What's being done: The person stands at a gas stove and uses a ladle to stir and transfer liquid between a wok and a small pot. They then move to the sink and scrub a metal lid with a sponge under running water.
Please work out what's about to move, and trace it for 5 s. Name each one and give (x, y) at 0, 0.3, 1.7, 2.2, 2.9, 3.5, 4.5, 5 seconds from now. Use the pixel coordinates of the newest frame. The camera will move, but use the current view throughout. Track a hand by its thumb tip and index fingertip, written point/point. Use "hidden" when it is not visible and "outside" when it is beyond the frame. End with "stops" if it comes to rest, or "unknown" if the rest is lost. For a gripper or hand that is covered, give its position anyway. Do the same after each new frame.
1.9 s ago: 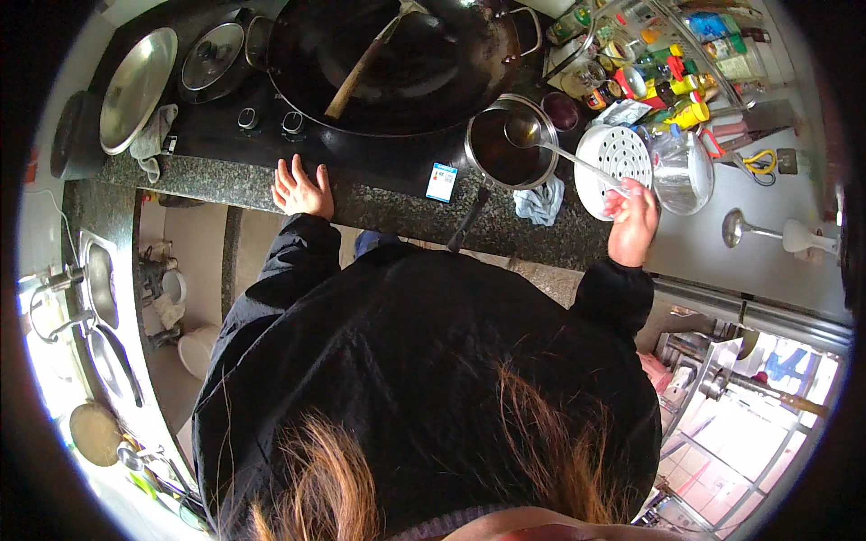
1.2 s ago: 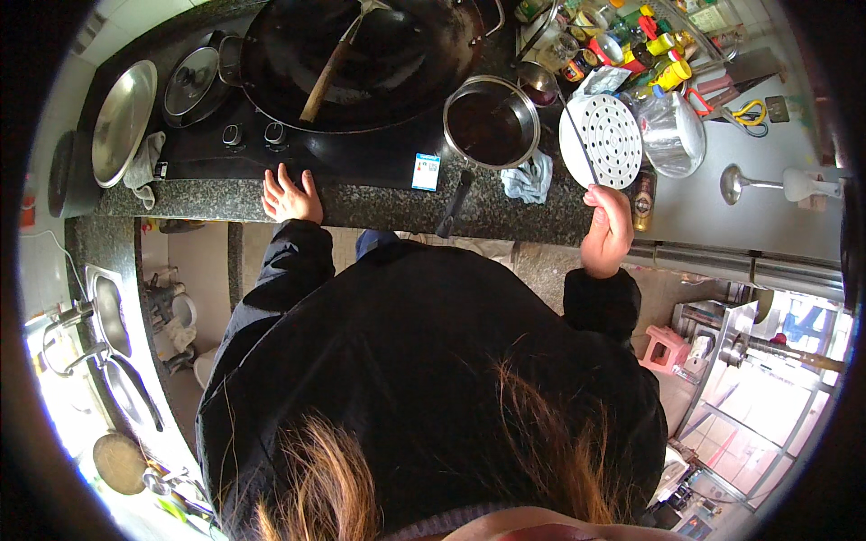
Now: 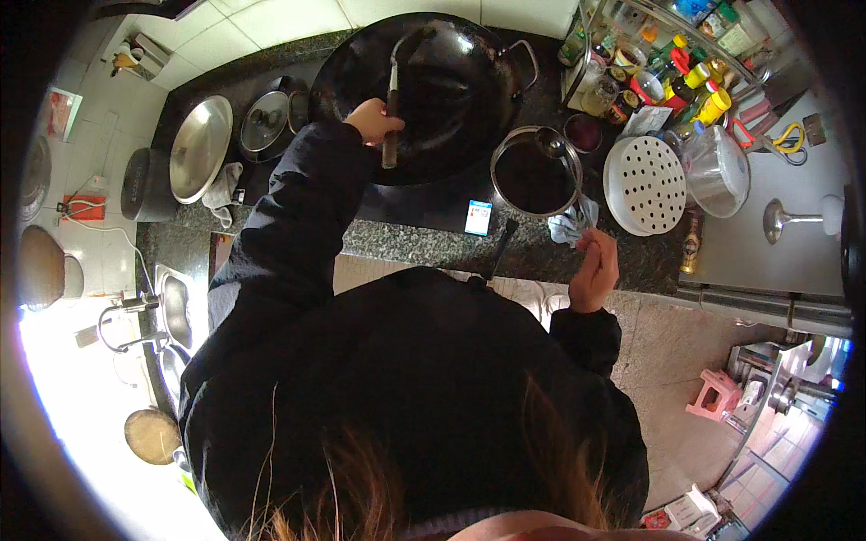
small steel ladle: (567, 173) (563, 171) (541, 193) (544, 200) (553, 246) (445, 277) (279, 204) (254, 187)
wooden-handled wok ladle: (394, 84) (402, 97) (414, 94) stops
steel saucepan with black handle: (536, 172) (536, 172) (536, 172) (536, 174) (530, 214) (415, 255) (245, 216) (220, 208)
small glass lid with black knob: (265, 120) (265, 120) (265, 120) (265, 120) (265, 120) (274, 118) (217, 222) (192, 216)
left hand: (400, 120)/(389, 121) (403, 112)/(406, 120) (458, 201)/(463, 190) (411, 246)/(410, 234) (313, 251)/(313, 243) (272, 117)/(267, 98) (241, 218)/(234, 198) (218, 205)/(209, 187)
right hand: (594, 243)/(589, 231) (590, 240)/(585, 229) (559, 239)/(559, 229) (516, 241)/(501, 244) (514, 286)/(508, 302) (432, 344)/(430, 352) (297, 274)/(309, 282) (277, 249)/(284, 258)

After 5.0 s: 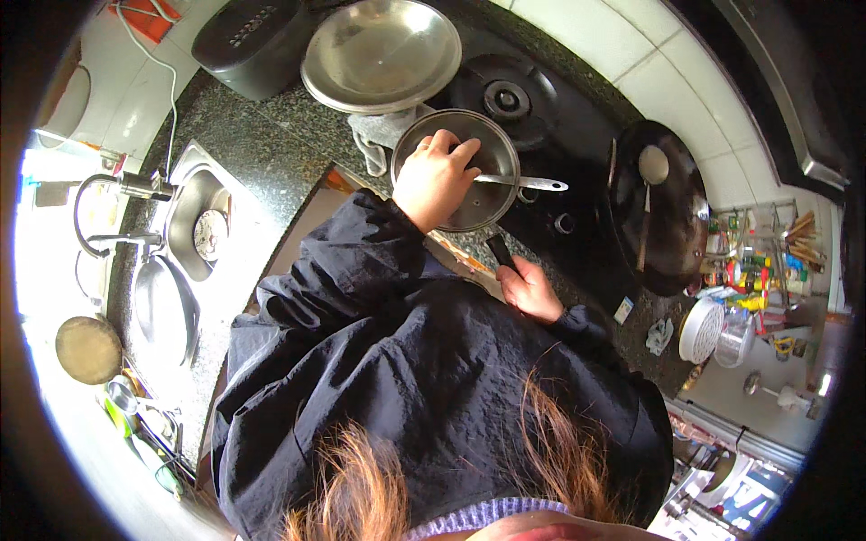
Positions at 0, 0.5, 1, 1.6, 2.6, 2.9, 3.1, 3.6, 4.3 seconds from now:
small steel ladle: (503, 180) (459, 72) outside outside hidden hidden hidden hidden hidden
steel saucepan with black handle: (457, 173) (393, 54) outside outside stops
small glass lid with black knob: (455, 169) (390, 52) outside outside stops
large steel wok lid: (382, 55) (382, 55) (382, 55) (382, 55) (377, 58) (365, 71) (357, 71) (349, 171) (261, 284)
light blue dishcloth: (659, 335) (659, 335) (659, 335) (659, 335) (659, 335) (659, 335) (659, 335) (653, 329) (432, 217)
left hand: (472, 174)/(477, 143) (415, 69)/(413, 31) (297, 140)/(281, 117) (279, 169)/(263, 151) (337, 98)/(345, 99) (324, 93)/(330, 95) (318, 92)/(320, 91) (276, 250)/(267, 225) (261, 334)/(257, 327)
right hand: (498, 268)/(499, 280) (465, 151)/(473, 166) outside/(403, 2) outside (497, 108)/(490, 107) (522, 245)/(518, 244) (589, 301)/(589, 299) (642, 331)/(652, 323) (454, 191)/(452, 196)

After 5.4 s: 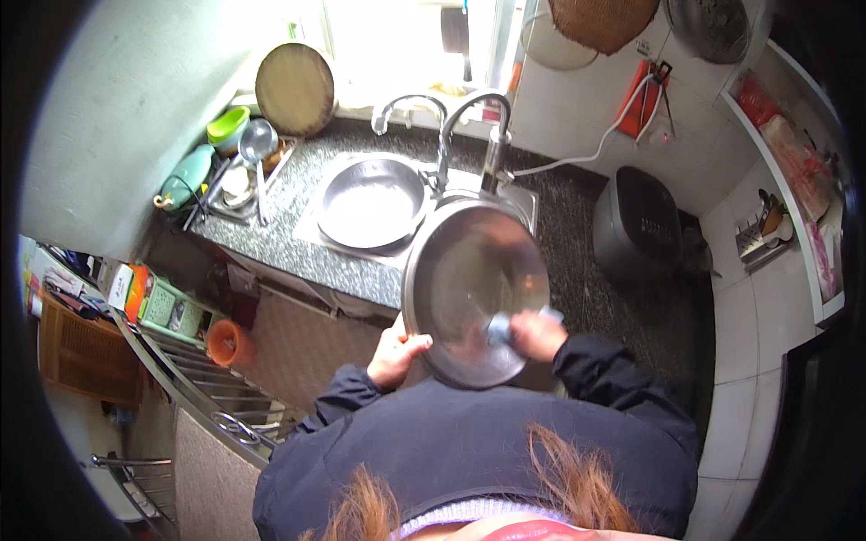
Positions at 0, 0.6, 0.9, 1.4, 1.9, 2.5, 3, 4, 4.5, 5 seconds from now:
large steel wok lid: (475, 292) (476, 298) (474, 306) (478, 306) (473, 303) (464, 304) (468, 303) (450, 307) (462, 248) (469, 293)
light blue dishcloth: (505, 327) (502, 310) (492, 316) (444, 274) (448, 237) (459, 241) (446, 265) (495, 322) (535, 239) (465, 251)
left hand: (429, 341)/(427, 311) (426, 344)/(429, 334) (425, 347)/(426, 341) (428, 348)/(428, 340) (427, 357)/(424, 338) (426, 360)/(423, 354) (428, 358)/(424, 339) (409, 369)/(406, 359) (351, 305)/(358, 286) (411, 302)/(426, 270)
right hand: (518, 342)/(516, 330) (520, 314)/(518, 303) (497, 329)/(494, 316) (439, 240)/(441, 221) (445, 217)/(438, 197) (474, 212)/(480, 197) (419, 248)/(400, 229) (517, 331)/(524, 320) (557, 236)/(564, 212) (477, 215)/(467, 196)

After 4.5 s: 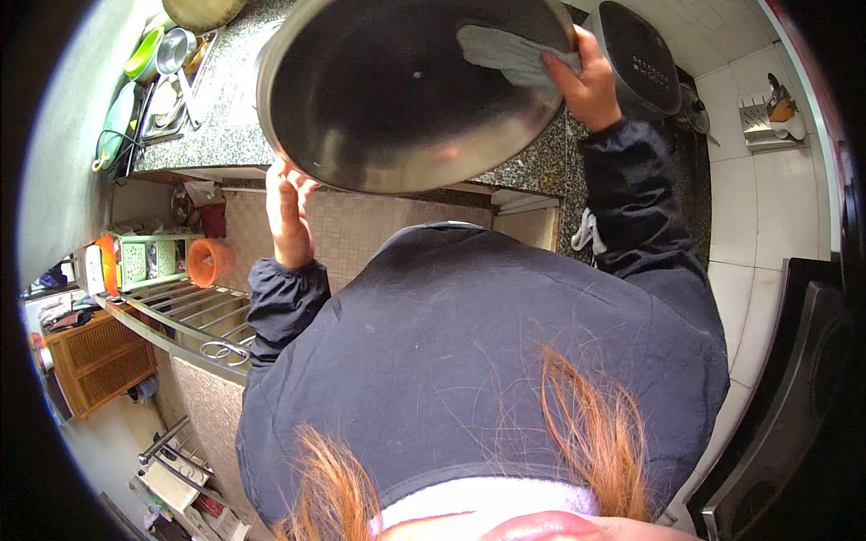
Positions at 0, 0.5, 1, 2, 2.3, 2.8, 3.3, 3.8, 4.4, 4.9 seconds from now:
large steel wok lid: (417, 76) (430, 128) (380, 71) (396, 135) (409, 140) (416, 145) (414, 156) (403, 168) (391, 180) (408, 178)
light blue dishcloth: (516, 55) (408, 69) (430, 104) (374, 186) (384, 142) (404, 136) (401, 147) (500, 172) (400, 243) (289, 188)
left hand: (287, 177)/(297, 152) (359, 153)/(371, 109) (315, 141)/(302, 106) (328, 190)/(320, 173) (345, 193)/(339, 174) (347, 192)/(344, 173) (345, 189)/(347, 179) (339, 210)/(337, 196) (314, 225)/(320, 213) (343, 225)/(334, 202)
right hand: (544, 59)/(551, 31) (433, 33)/(414, 11) (449, 112)/(443, 113) (405, 191)/(392, 172) (402, 136)/(392, 116) (420, 136)/(412, 105) (405, 151)/(397, 120) (494, 157)/(480, 145) (419, 247)/(397, 242) (361, 196)/(320, 203)

